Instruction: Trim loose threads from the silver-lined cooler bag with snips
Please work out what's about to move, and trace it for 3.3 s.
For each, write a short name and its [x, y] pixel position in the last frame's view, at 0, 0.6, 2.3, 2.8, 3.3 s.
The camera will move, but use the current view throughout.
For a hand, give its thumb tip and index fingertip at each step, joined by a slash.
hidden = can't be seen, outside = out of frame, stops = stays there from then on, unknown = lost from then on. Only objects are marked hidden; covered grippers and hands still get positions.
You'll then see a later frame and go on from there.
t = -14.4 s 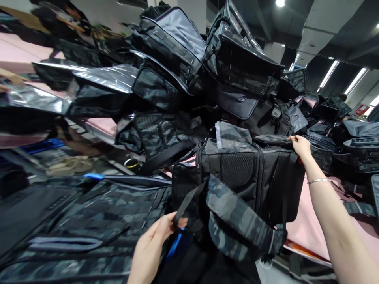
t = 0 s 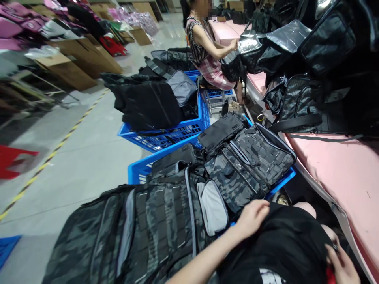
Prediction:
black thread snips with red ribbon: hidden [273, 220] hidden [150, 182] [150, 179]

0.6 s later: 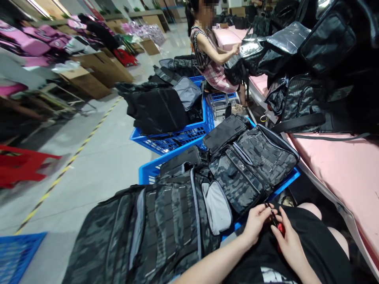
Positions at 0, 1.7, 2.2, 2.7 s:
black thread snips with red ribbon: [275, 219] hidden [158, 182] [158, 179]
right hand: [274, 225]/[279, 208] [311, 250]/[313, 245] stops

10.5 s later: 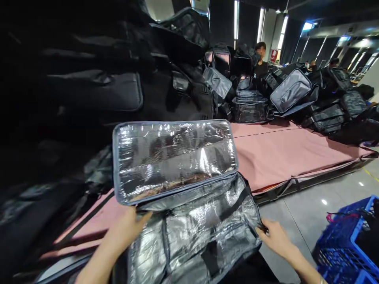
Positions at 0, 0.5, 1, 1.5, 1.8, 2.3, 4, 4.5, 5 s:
black thread snips with red ribbon: [263, 229] [231, 195] [287, 172] [212, 237] [214, 239] [210, 236] [214, 241] [209, 198] hidden
silver-lined cooler bag: [188, 215] [179, 225] [181, 220] [180, 216] [179, 215] [180, 214] [183, 214] [179, 217] [176, 222]
left hand: [146, 213]/[139, 202] [136, 269]/[131, 255] [211, 248]/[210, 237] [207, 254]/[204, 251] [208, 253]/[204, 251] [205, 254]/[205, 250] [208, 251]/[209, 245] [201, 247]/[206, 244] [179, 231]/[186, 227]
right hand: [259, 227]/[263, 232] [236, 196]/[227, 190] [277, 168]/[278, 165] [214, 241]/[209, 236] [217, 240]/[212, 239] [207, 245]/[206, 236] [209, 250]/[212, 247] [198, 204]/[202, 206] unknown

